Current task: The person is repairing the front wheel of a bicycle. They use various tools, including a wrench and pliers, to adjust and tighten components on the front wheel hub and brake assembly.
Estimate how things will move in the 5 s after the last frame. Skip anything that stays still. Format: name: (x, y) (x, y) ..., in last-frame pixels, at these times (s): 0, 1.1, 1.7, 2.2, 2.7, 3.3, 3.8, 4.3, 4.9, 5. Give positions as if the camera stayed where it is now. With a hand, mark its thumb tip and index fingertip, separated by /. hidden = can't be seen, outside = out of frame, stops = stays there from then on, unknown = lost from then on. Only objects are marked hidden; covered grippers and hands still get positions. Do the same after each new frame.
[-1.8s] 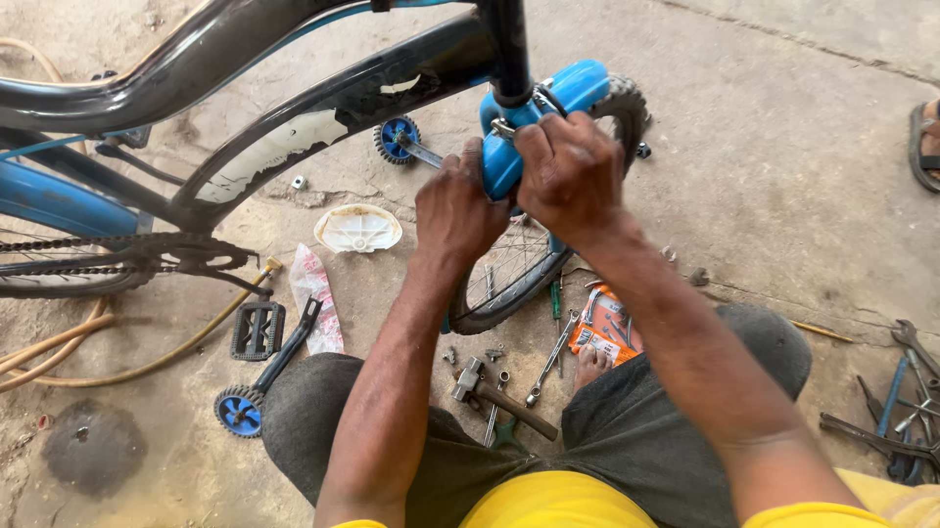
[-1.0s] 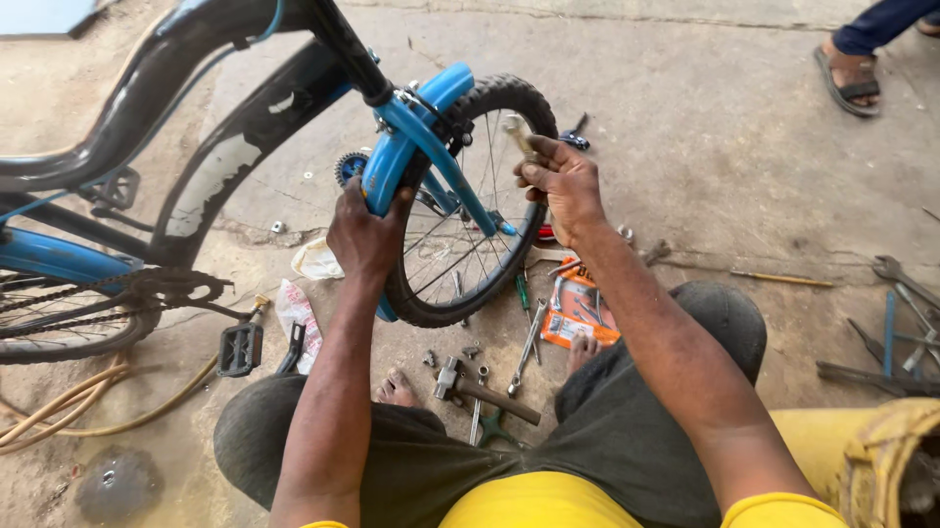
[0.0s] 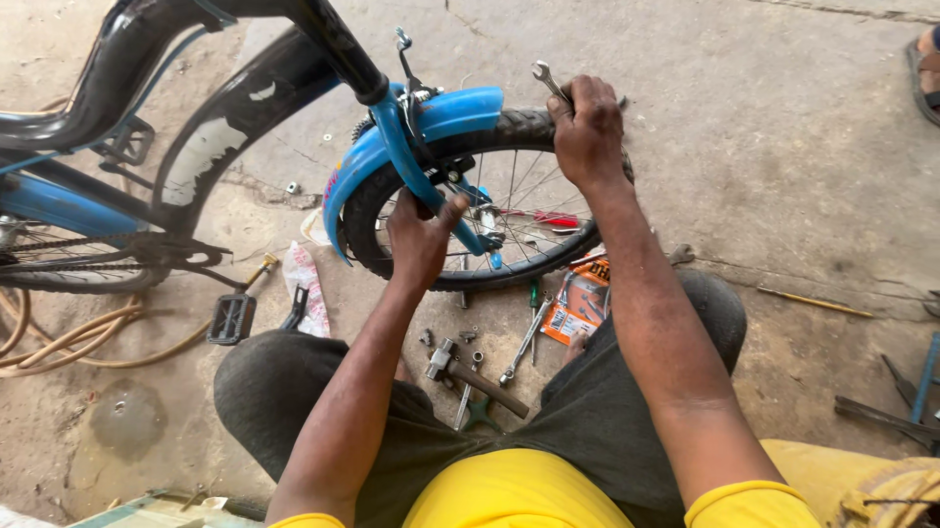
black and blue bicycle: (391, 126) (397, 124) (404, 124) (415, 121) (416, 128) (412, 129) (410, 125) (386, 125) (389, 121) (396, 119)
small silver wrench: (554, 87) (577, 82) (487, 183) (481, 189) (495, 146) (470, 179) (506, 140) (539, 103) (559, 149) (551, 190)
left hand: (467, 201)/(436, 190) (448, 194)/(448, 180) (454, 184)/(435, 154) (455, 194)/(457, 156) (464, 195)/(458, 157) (467, 187)/(456, 161) (451, 178)/(453, 176) (407, 175)/(433, 184) (428, 184)/(431, 172) (432, 183)/(430, 169)
right hand: (555, 100)/(567, 101) (569, 93)/(571, 107) (488, 179)/(480, 187) (480, 177)/(471, 185) (511, 148)/(510, 149) (473, 166)/(482, 153) (545, 74)/(550, 79) (518, 102)/(542, 138) (542, 137)/(543, 122) (531, 154)/(526, 147)

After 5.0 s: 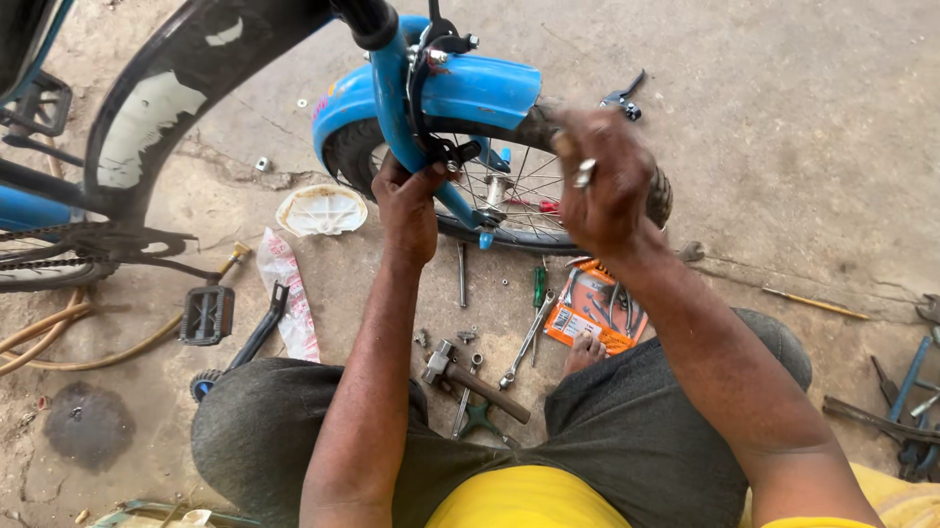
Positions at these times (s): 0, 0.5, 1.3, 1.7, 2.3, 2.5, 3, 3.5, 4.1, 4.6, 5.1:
black and blue bicycle: (391, 85) (383, 82) (373, 73) (380, 83) (385, 82) (385, 83) (386, 82) stops
small silver wrench: (585, 173) (599, 76) (577, 81) (531, 149) (510, 167) (475, 179) (478, 172) (464, 168) (536, 181) (485, 153) (461, 141)
left hand: (437, 163)/(433, 145) (457, 168)/(452, 155) (434, 155)/(435, 141) (435, 162)/(430, 140) (441, 158)/(439, 142) (439, 152)/(436, 139) (438, 158)/(433, 135) (433, 156)/(436, 130) (440, 159)/(436, 133) (443, 150)/(434, 127) (443, 146)/(432, 123)
right hand: (561, 130)/(554, 121) (592, 75)/(589, 75) (579, 85)/(582, 75) (533, 135)/(528, 142) (487, 150)/(478, 142) (476, 154)/(443, 150) (469, 151)/(458, 145) (472, 148)/(453, 148) (550, 211)/(529, 189) (496, 148)/(501, 142) (464, 120)/(466, 123)

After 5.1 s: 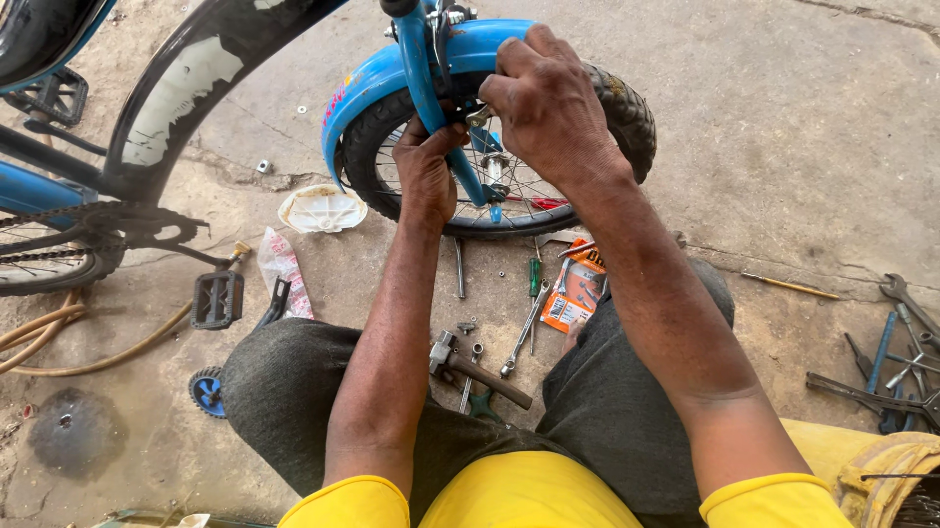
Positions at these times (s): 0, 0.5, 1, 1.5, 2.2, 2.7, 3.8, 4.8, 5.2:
small silver wrench: (485, 113) (476, 148) (504, 124) (525, 87) (521, 109) (517, 117) (515, 150) (597, 82) (599, 76)
left hand: (461, 126)/(451, 106) (462, 127)/(455, 106) (467, 131)/(456, 113) (473, 132)/(460, 116) (468, 128)/(455, 112) (456, 121)/(454, 103) (457, 117)/(452, 101) (483, 119)/(442, 117) (478, 125)/(450, 122)
right hand: (489, 94)/(490, 96) (475, 161)/(473, 167) (516, 125)/(521, 124) (538, 103)/(541, 108) (528, 115)/(529, 105) (531, 120)/(529, 113) (522, 142)/(532, 147) (590, 69)/(595, 86) (592, 68)/(594, 80)

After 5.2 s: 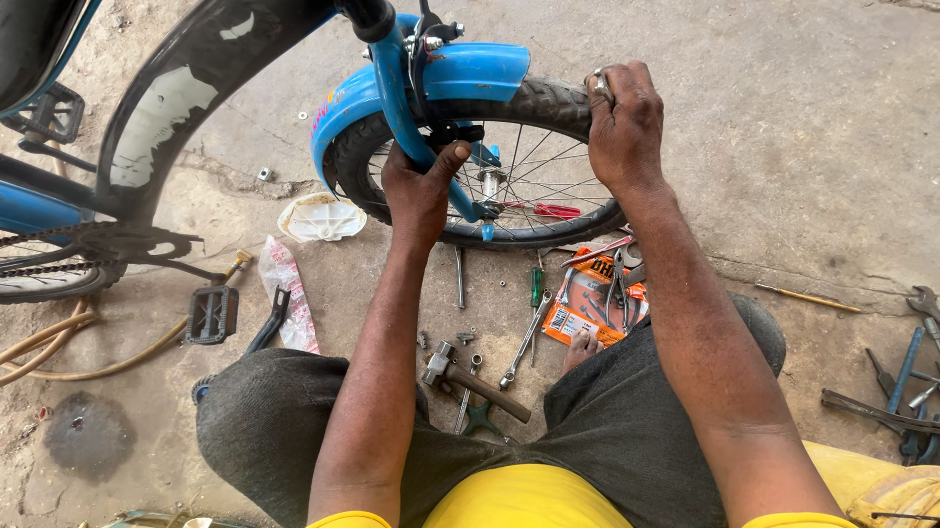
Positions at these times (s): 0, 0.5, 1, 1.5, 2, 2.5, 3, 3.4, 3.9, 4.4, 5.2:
black and blue bicycle: (391, 79) (393, 78) (399, 74) (393, 82) (398, 87) (395, 79) (400, 83) (400, 82) (402, 84) (395, 80) (419, 85)
small silver wrench: (602, 87) (599, 85) (584, 122) (516, 97) (620, 115) (510, 126) (498, 160) (483, 139) (493, 148) (548, 77) outside
left hand: (470, 147)/(442, 141) (473, 137)/(443, 148) (441, 148)/(439, 124) (441, 150)/(439, 125) (441, 155)/(440, 134) (442, 148)/(444, 129) (442, 149)/(442, 127) (444, 146)/(444, 131) (448, 148)/(446, 134) (469, 132)/(434, 121) (500, 142)/(459, 133)
right hand: (594, 79)/(596, 90) (595, 76)/(594, 86) (584, 111)/(586, 130) (550, 139)/(549, 115) (572, 140)/(565, 122) (520, 145)/(522, 128) (515, 158)/(518, 155) (506, 119)/(514, 132) (505, 135)/(521, 145) (573, 79)/(566, 68) outside

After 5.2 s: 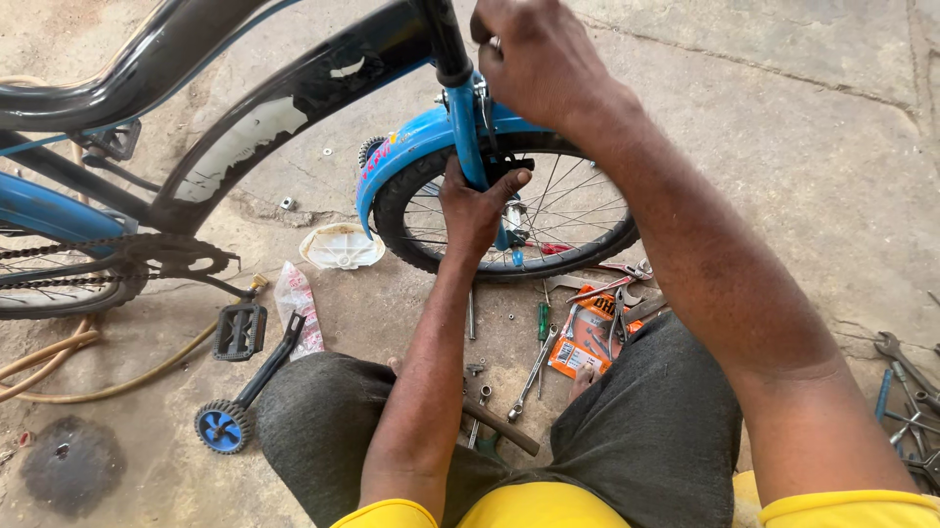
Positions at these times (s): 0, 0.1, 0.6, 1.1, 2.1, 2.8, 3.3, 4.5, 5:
black and blue bicycle: (463, 120) (462, 121) (464, 120) (466, 121) (455, 122) (464, 122) (448, 112) (435, 116) (434, 121)
left hand: (531, 173)/(492, 164) (529, 173)/(490, 163) (529, 175)/(489, 155) (531, 176)/(493, 160) (512, 167)/(485, 152) (520, 178)/(483, 175) (512, 174)/(468, 176) (505, 172)/(463, 170) (485, 186)/(464, 170)
right hand: (492, 42)/(489, 38) (491, 49)/(489, 43) (488, 51)/(491, 47) (478, 56)/(485, 46) (474, 82)/(474, 110) (578, 32)/(553, 53) (609, 110)/(613, 120) (590, 127)/(603, 139) (589, 161)/(604, 172)

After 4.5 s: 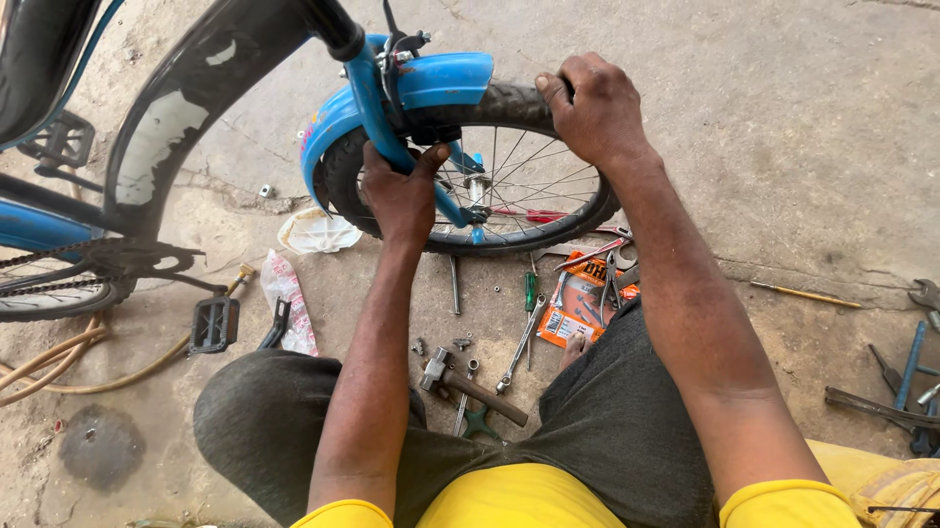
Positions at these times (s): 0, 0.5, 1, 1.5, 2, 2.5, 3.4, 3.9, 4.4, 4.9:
black and blue bicycle: (367, 94) (365, 100) (369, 102) (369, 92) (371, 88) (372, 86) (376, 78) (441, 166) (436, 149) (378, 82)
metal pliers: (609, 287) (609, 287) (609, 287) (609, 287) (609, 287) (609, 287) (609, 287) (609, 287) (609, 287) (604, 255)
left hand: (450, 146)/(406, 149) (427, 166)/(410, 149) (427, 166)/(414, 155) (449, 141)/(421, 138) (450, 149)/(426, 149) (452, 143)/(426, 149) (457, 136)/(423, 136) (434, 137)/(425, 161) (436, 132)/(438, 147) (441, 140)/(425, 126)
right hand: (545, 81)/(564, 93) (545, 121)/(567, 132) (518, 168)/(539, 135) (520, 93)/(543, 75) (526, 89)/(552, 73) (529, 90)/(553, 74) (539, 84)/(560, 69) (499, 206)/(505, 201) (480, 295)/(487, 287) (598, 268)/(620, 261)

